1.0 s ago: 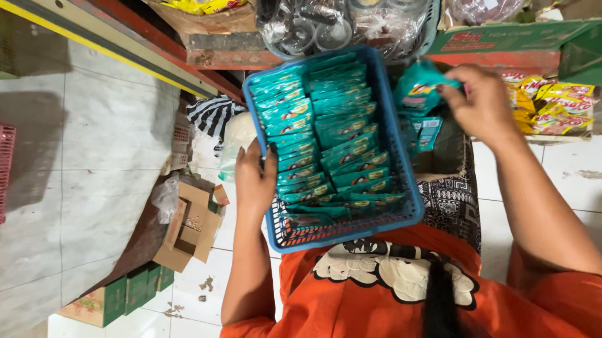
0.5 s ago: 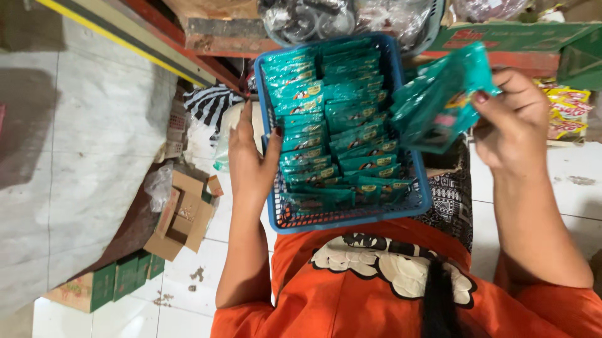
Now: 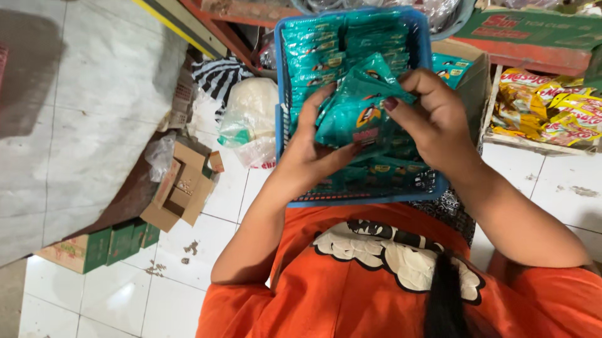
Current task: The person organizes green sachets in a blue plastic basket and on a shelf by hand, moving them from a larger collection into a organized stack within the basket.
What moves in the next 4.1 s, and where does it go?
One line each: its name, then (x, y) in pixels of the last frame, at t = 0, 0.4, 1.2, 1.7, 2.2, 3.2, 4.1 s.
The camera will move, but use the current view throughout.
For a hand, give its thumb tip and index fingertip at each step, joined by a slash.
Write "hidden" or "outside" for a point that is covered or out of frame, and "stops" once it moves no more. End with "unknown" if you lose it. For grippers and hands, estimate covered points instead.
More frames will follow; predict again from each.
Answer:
blue plastic basket: (357, 105) (357, 105) (354, 105) (354, 107) (359, 107) (367, 104) (349, 124)
bunch of green sachets: (365, 108) (358, 125) (362, 108) (321, 162) (315, 170) hidden hidden
left hand: (354, 148)/(335, 84) (344, 150)/(335, 98) (331, 202)/(320, 187) (291, 180)/(294, 172) (270, 156)/(275, 122) (309, 162)/(305, 125) (298, 129)/(289, 98)
right hand: (390, 104)/(396, 100) (365, 152)/(359, 89) (364, 121)/(368, 76) (341, 175)/(314, 144) (322, 174)/(316, 161) (324, 151)/(317, 118) (486, 83)/(485, 64)

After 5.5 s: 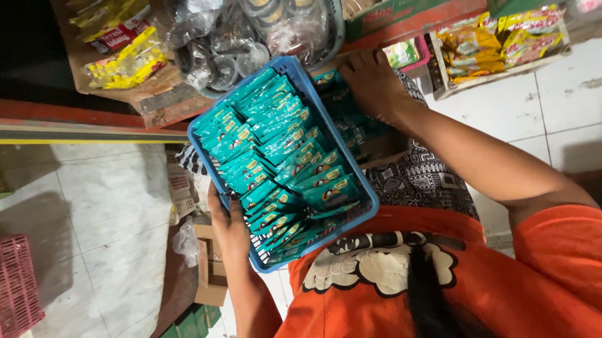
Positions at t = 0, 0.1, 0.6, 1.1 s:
blue plastic basket: (282, 164) (283, 168) (282, 168) (372, 104)
left hand: (235, 199)/(217, 180) (233, 198)/(217, 181) (233, 194)/(222, 173) (307, 139)/(284, 96)
right hand: (353, 86)/(342, 66) (344, 94)/(343, 84) (332, 158)/(325, 113) (455, 136)/(448, 56)

